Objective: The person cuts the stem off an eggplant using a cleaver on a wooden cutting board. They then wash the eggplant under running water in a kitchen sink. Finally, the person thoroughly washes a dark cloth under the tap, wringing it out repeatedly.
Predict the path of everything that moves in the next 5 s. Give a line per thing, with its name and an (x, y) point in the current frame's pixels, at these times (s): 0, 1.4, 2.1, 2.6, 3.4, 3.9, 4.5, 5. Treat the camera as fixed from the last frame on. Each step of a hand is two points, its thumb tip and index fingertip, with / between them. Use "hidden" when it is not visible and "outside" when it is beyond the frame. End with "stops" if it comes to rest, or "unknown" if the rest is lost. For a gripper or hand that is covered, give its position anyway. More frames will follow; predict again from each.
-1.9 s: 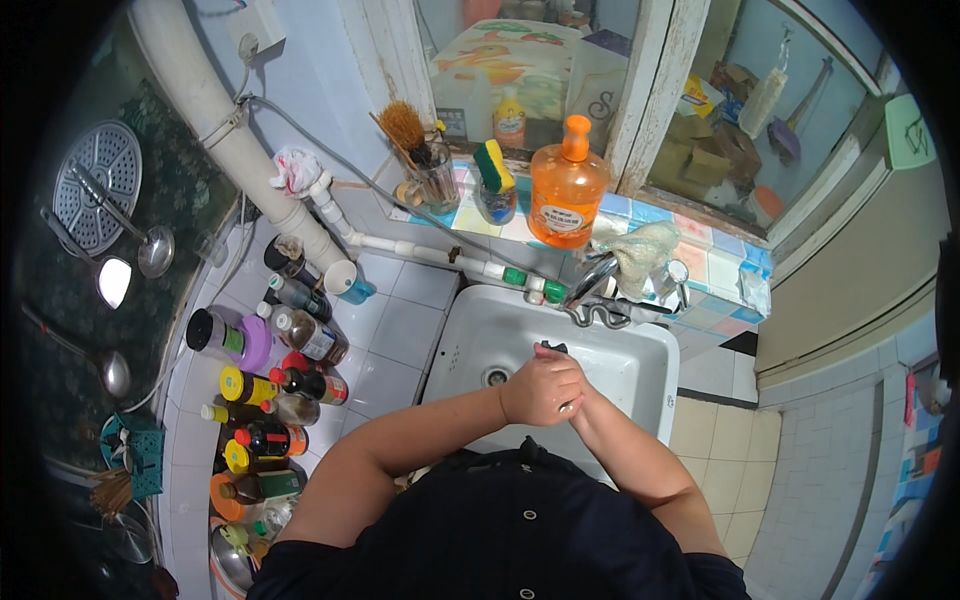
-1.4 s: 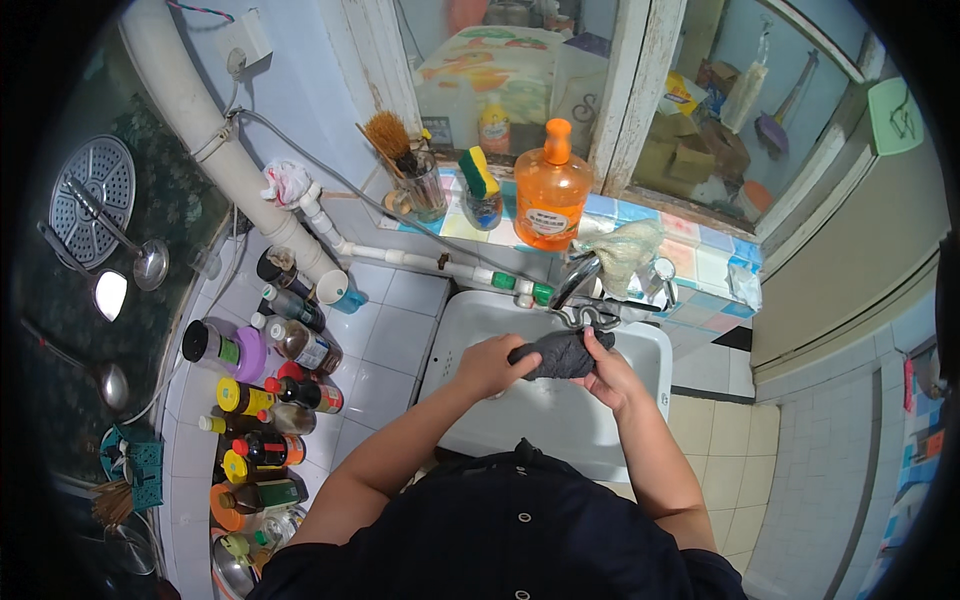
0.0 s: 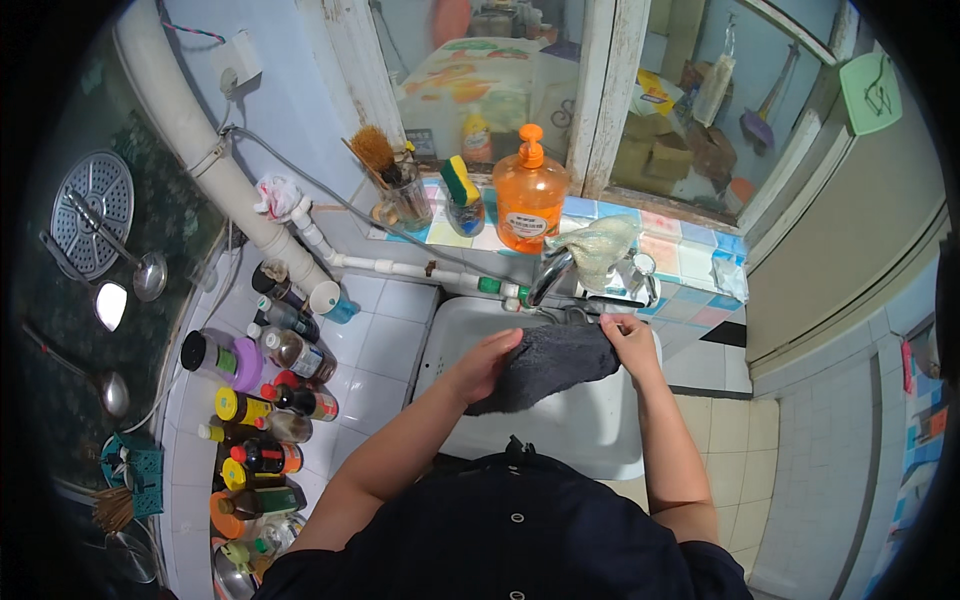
dark gray cloth: (549, 364) (507, 360) (514, 388) (512, 364) (498, 390) (514, 375) (468, 317) (494, 265)
left hand: (518, 330)/(538, 335) (500, 327)/(503, 330) (509, 308)/(522, 316) (516, 338)/(512, 338) (490, 318)/(514, 319) (525, 334)/(536, 340) (442, 270)/(474, 269) (459, 208)/(465, 177)
right hand: (604, 317)/(610, 323) (534, 324)/(527, 325) (506, 315)/(520, 318) (538, 326)/(544, 326) (487, 341)/(503, 339) (528, 311)/(535, 318) (502, 312)/(458, 318) (512, 250)/(493, 241)

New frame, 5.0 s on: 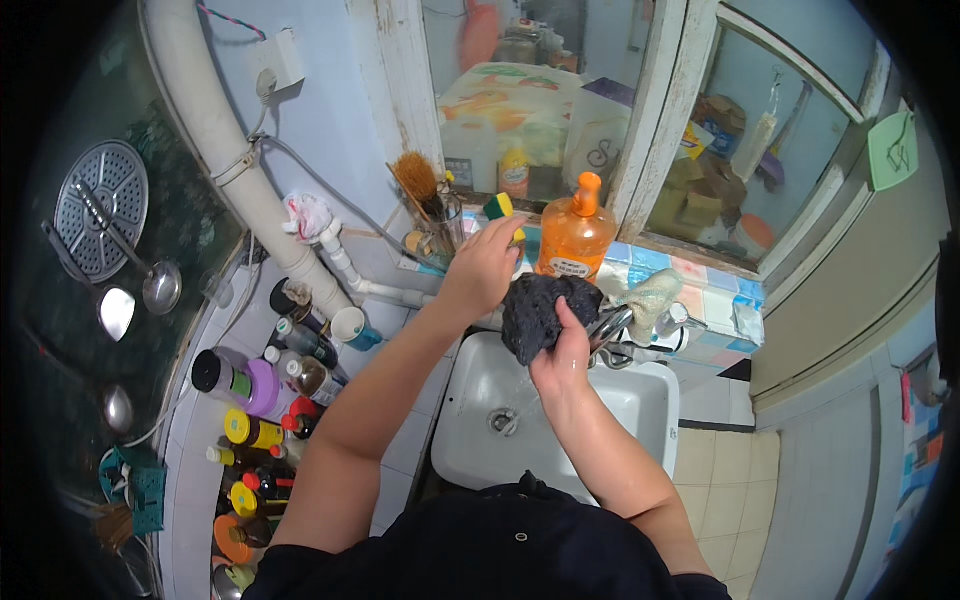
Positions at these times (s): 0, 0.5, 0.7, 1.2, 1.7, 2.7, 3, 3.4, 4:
dark gray cloth: (542, 312) (588, 256) (587, 251) (506, 381) (572, 399) (595, 410) (588, 421) (607, 414) (600, 413)
left hand: (514, 253)/(522, 221) (574, 199)/(603, 190) (572, 205)/(600, 197) (508, 334)/(524, 351) (555, 377)/(565, 389) (566, 392)/(594, 394) stops
right hand: (561, 298)/(541, 287) (629, 249)/(602, 224) (629, 244)/(601, 220) (529, 358)/(503, 358) (563, 395)/(571, 388) (576, 447)/(581, 436) (596, 399)/(602, 403) (670, 356)/(677, 341) (671, 337)/(680, 346)

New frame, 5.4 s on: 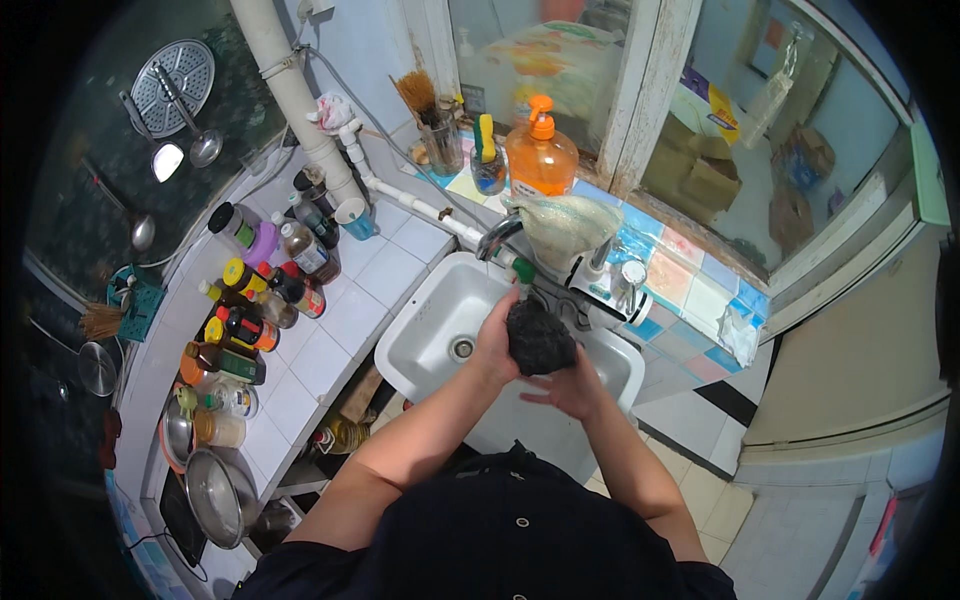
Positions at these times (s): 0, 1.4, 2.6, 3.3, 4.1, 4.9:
dark gray cloth: (538, 339) (541, 358) (529, 351) (532, 343) (535, 337) (518, 339)
left hand: (517, 290)/(544, 305) (543, 319)/(551, 320) (519, 292)/(525, 308) (519, 313)/(541, 318) (503, 286)/(525, 302) (510, 302)/(520, 310)
right hand: (570, 336)/(536, 346) (567, 337)/(545, 340) (560, 339)/(532, 339) (520, 337)/(531, 341) (566, 339)/(548, 331) (528, 310)/(541, 306)

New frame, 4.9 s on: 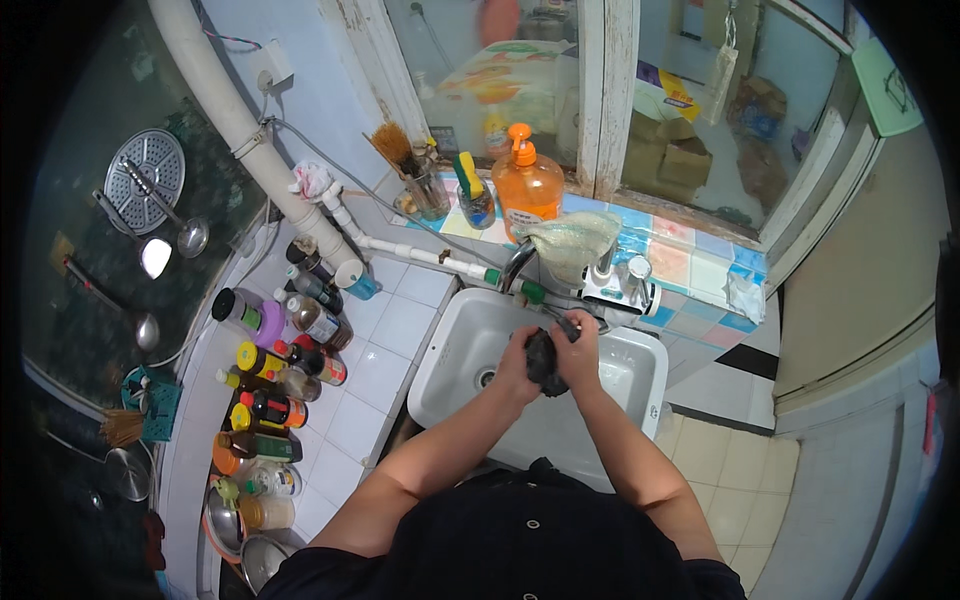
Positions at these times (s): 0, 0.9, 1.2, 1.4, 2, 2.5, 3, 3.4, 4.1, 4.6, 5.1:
dark gray cloth: (546, 358) (539, 358) (544, 352) (518, 347) (539, 361) (527, 366) (524, 350) (520, 346) (542, 352) (549, 387) (521, 376)
left hand: (530, 325)/(541, 331) (537, 323)/(553, 331) (531, 317)/(548, 320) (502, 297)/(516, 303) (480, 334)/(490, 338) (522, 330)/(541, 343) (506, 319)/(516, 321) (509, 312)/(531, 317) (544, 323)/(533, 327) (555, 370)/(546, 366) (490, 324)/(504, 340)
right hand: (550, 329)/(559, 322) (519, 332)/(530, 331) (570, 322)/(566, 334) (562, 377)/(565, 366) (540, 360)/(544, 338) (469, 391)/(475, 370) (543, 321)/(525, 327) (518, 335)/(522, 315) (547, 321)/(535, 313) (542, 339)/(531, 341) (598, 308)/(582, 312)

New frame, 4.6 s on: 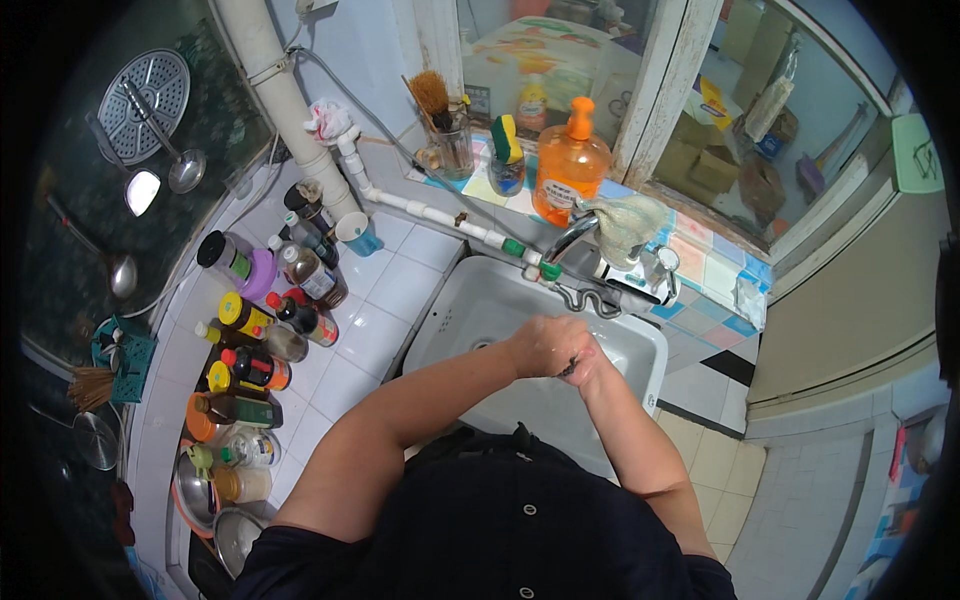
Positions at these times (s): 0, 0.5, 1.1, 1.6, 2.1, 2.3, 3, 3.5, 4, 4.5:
dark gray cloth: (569, 366) (538, 352) (517, 331) (529, 313) (517, 328) (526, 330) (546, 319) (513, 313) (563, 330) (521, 325)
left hand: (583, 350)/(574, 345) (512, 295)/(523, 313) (491, 272)/(508, 287) (499, 265)/(523, 277) (507, 253)/(525, 268) (530, 252)/(531, 266) (548, 272)/(550, 276) (523, 248)/(534, 257) (508, 270)/(532, 276) (525, 279)/(526, 283)
right hand: (561, 316)/(550, 318) (625, 293)/(608, 295) (686, 282)/(673, 285) (569, 289)/(561, 287) (516, 268)/(503, 271) (535, 294)/(535, 294) (553, 300)/(566, 292) (535, 335)/(537, 312) (502, 308)/(510, 285) (537, 297)/(545, 289)

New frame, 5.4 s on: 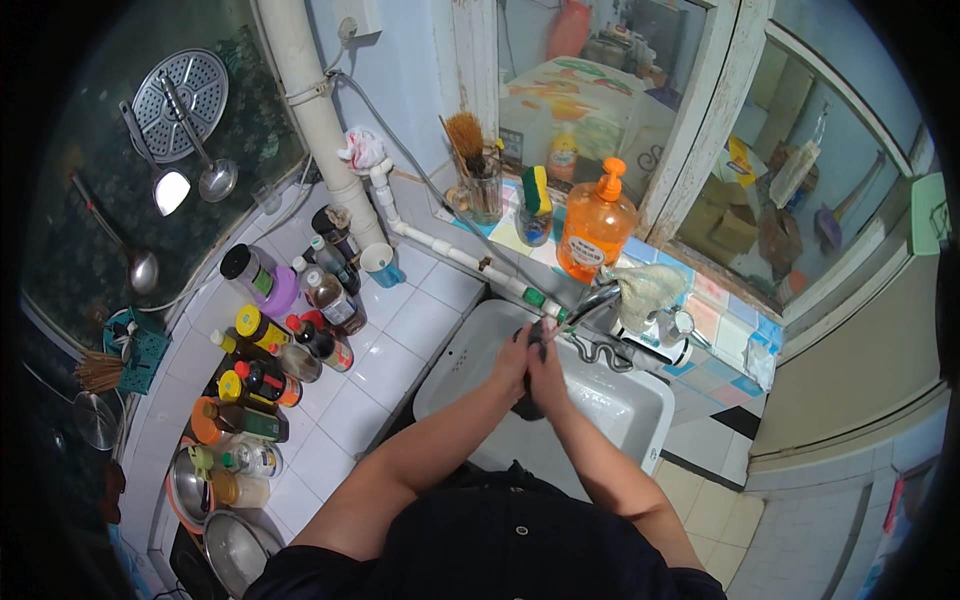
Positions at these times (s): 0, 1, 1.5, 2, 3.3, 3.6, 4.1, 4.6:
dark gray cloth: (531, 375) (532, 375) (521, 348) (523, 360) (533, 353) (530, 394) (534, 361) (517, 360)
left hand: (524, 325)/(538, 329) (545, 315)/(555, 324) (487, 306)/(511, 313) (524, 332)/(536, 348) (523, 331)/(540, 353) (522, 347)/(541, 360) (508, 345)/(525, 356) (524, 341)/(538, 355)
right hand: (527, 349)/(538, 321) (550, 324)/(548, 308) (558, 349)/(544, 342) (492, 388)/(513, 389) (481, 394)/(486, 390) (526, 343)/(530, 351) (557, 359)/(557, 352) (493, 372)/(507, 374)

